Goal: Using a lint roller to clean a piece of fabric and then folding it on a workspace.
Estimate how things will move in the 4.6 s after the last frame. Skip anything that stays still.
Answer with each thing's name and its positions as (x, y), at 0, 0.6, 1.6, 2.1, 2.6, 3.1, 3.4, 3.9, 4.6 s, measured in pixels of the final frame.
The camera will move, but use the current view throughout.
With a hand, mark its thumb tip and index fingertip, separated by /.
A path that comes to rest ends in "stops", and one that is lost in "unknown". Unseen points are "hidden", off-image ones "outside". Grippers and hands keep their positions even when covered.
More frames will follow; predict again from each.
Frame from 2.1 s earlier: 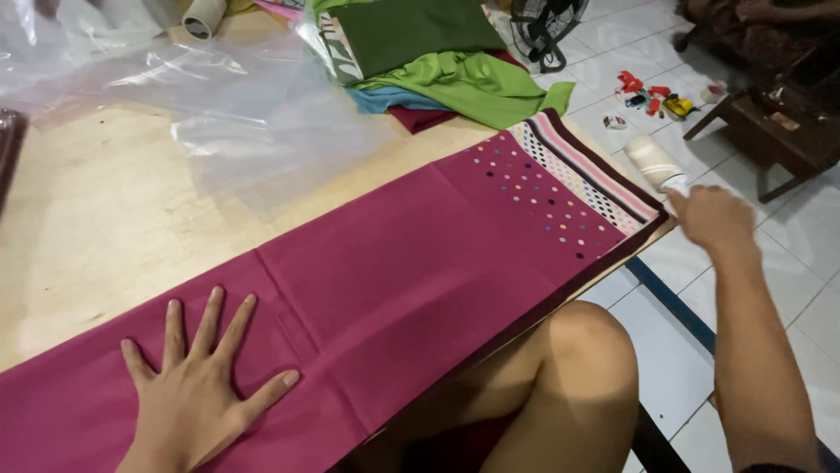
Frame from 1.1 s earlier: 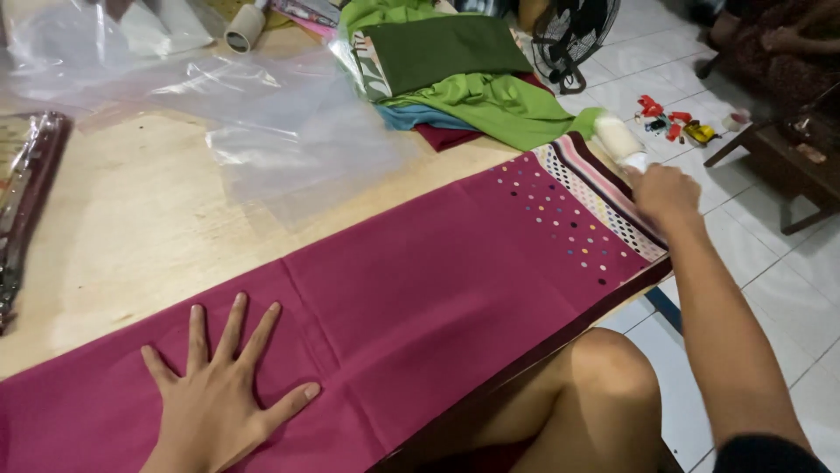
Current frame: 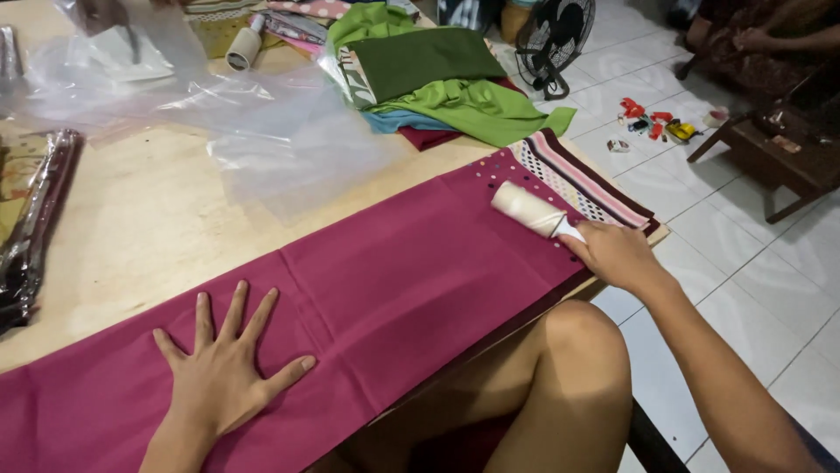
lint roller with white handle: (533, 213) (655, 199) (434, 325) (566, 259) (507, 263) (554, 203) (342, 267) (541, 172) (379, 241)
left hand: (313, 365)/(274, 293) (313, 367)/(271, 295) (385, 425)/(391, 368) (389, 442)/(390, 392) (377, 363)/(338, 314) (376, 382)/(308, 318) (347, 355)/(270, 308) (348, 355)/(263, 306) (394, 285)/(386, 294)
right hand: (565, 238)/(590, 246) (661, 225)/(683, 255) (482, 383)/(498, 377) (602, 293)/(624, 312) (544, 327)/(557, 324) (555, 236)/(574, 246) (374, 312)/(396, 285) (543, 201)/(555, 213) (428, 200)/(434, 171)

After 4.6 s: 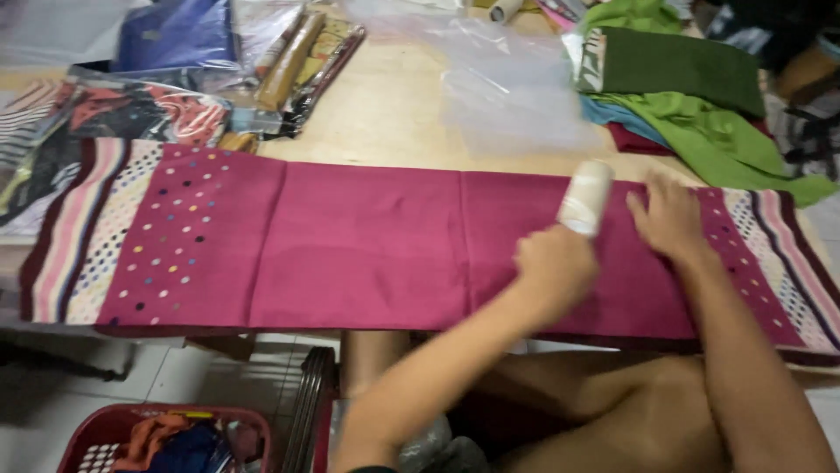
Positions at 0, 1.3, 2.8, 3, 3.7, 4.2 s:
lint roller with white handle: (584, 202) (477, 198) (455, 248) (292, 236) (493, 272) (107, 261)
left hand: (577, 245)/(561, 251) (460, 245)/(453, 244) (427, 297)/(421, 301) (291, 284)/(275, 304) (471, 311)/(451, 318) (119, 306)/(112, 341)
right hand: (633, 196)/(653, 173) (620, 202)/(636, 181) (618, 199)/(632, 176) (616, 203)/(630, 182) (624, 203)/(636, 183) (617, 205)/(630, 184)

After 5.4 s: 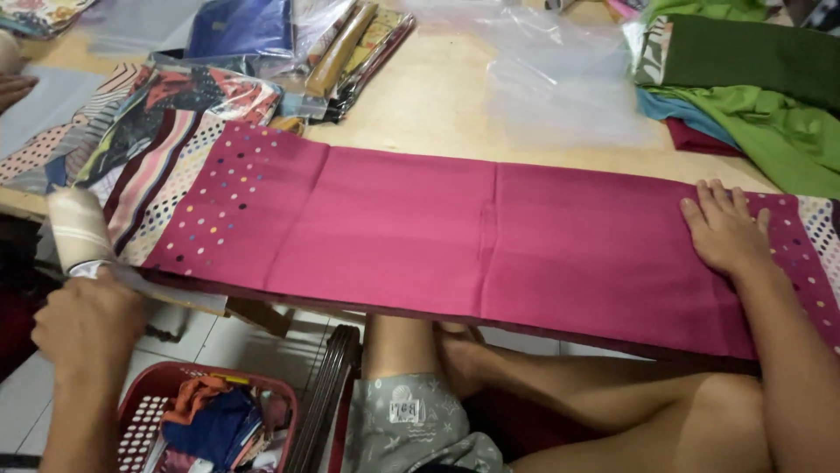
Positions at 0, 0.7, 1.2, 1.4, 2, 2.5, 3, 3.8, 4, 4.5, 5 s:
lint roller with white handle: (81, 234) (159, 226) (388, 217) (533, 240) (176, 215) (395, 164) (511, 204) outside (610, 212) (769, 225) (527, 219)
left hand: (103, 269)/(88, 308) (164, 267)/(148, 302) (383, 268)/(352, 292) (516, 276)/(497, 292) (188, 252)/(171, 277) (406, 222)/(426, 232) (390, 230)/(381, 196) (381, 239)/(356, 194) (378, 240)/(353, 193) (381, 237)/(355, 191) (402, 219)/(387, 173)
right hand: (685, 202)/(703, 183) (691, 202)/(708, 183) (697, 203)/(714, 185) (700, 200)/(717, 182) (693, 201)/(710, 182) (615, 226)/(603, 228) (508, 277)/(521, 272) (829, 338)/outside (595, 260)/(637, 281) (772, 264)/(794, 285) (526, 297)/(573, 277)

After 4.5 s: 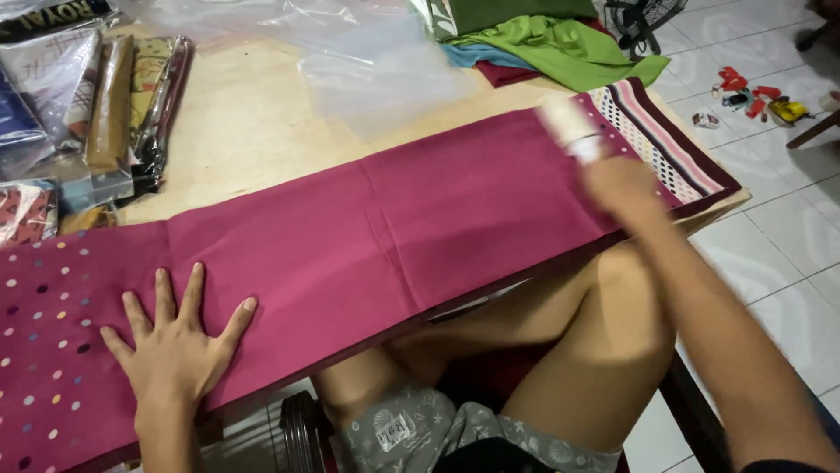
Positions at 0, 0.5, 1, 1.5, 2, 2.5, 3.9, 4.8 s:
lint roller with white handle: (571, 129) (392, 215) (605, 193) (451, 255) (369, 264) (667, 167) (754, 130) (393, 184)
left hand: (254, 307)/(196, 271) (266, 278)/(222, 235) (278, 283)/(230, 248) (269, 282)/(221, 247) (262, 283)/(225, 249) (271, 284)/(220, 254) (276, 277)/(219, 240) (391, 224)/(379, 240)
right hand: (587, 159)/(606, 167) (428, 288)/(457, 247) (602, 233)/(634, 242) (486, 323)/(494, 298) (425, 336)/(456, 323) (699, 209)/(720, 207) (758, 181)/(737, 203) (469, 159)/(471, 130)

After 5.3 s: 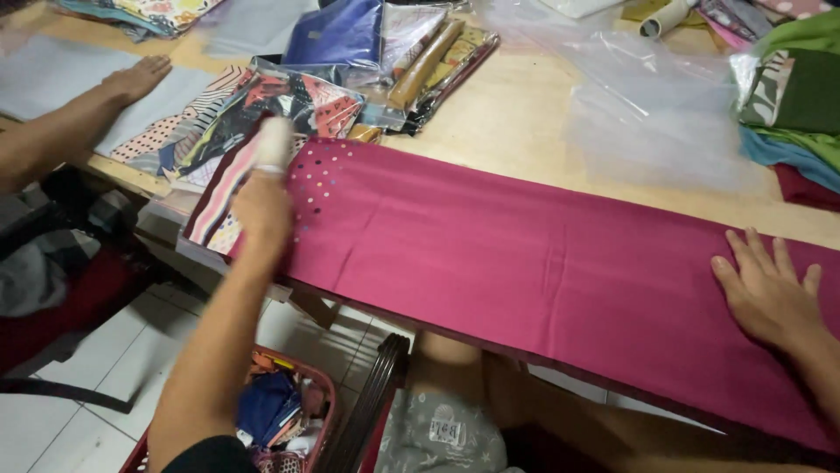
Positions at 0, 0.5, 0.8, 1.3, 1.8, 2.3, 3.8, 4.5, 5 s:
lint roller with white handle: (273, 148) (533, 229) (377, 189) (304, 169) (372, 220) (356, 222) (248, 249) (451, 294) (247, 247)
left hand: (272, 190)/(263, 191) (498, 259)/(474, 258) (361, 227)/(353, 234) (301, 216)/(287, 226) (352, 260)/(338, 270) (341, 285)/(327, 293) (245, 283)/(234, 314) (422, 338)/(402, 342) (251, 279)/(231, 310)

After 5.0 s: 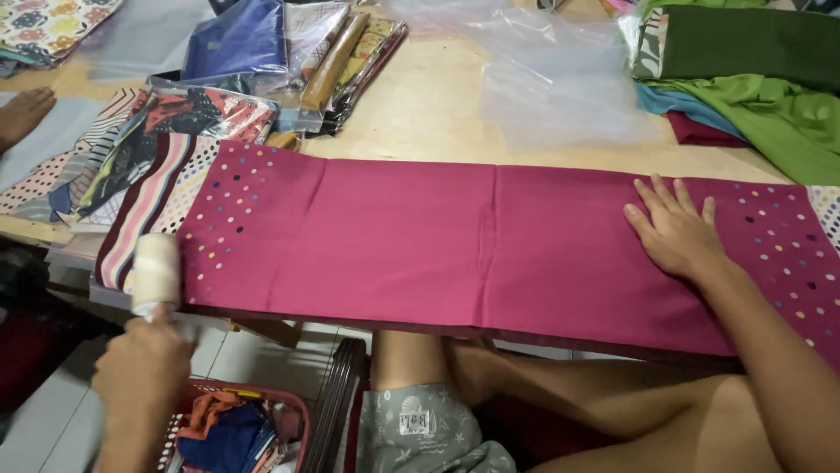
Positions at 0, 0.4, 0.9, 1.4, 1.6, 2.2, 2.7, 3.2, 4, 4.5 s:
lint roller with white handle: (156, 277) (349, 291) (144, 268) (271, 263) (169, 252) (217, 219) (298, 238) (190, 184) (242, 145) (174, 161)
left hand: (165, 310)/(150, 348) (326, 338)/(309, 357) (148, 302)/(135, 337) (256, 305)/(243, 333) (164, 287)/(158, 322) (204, 255)/(189, 279) (273, 269)/(258, 291) (185, 223)/(182, 239) (237, 178)/(218, 207) (172, 189)/(166, 213)

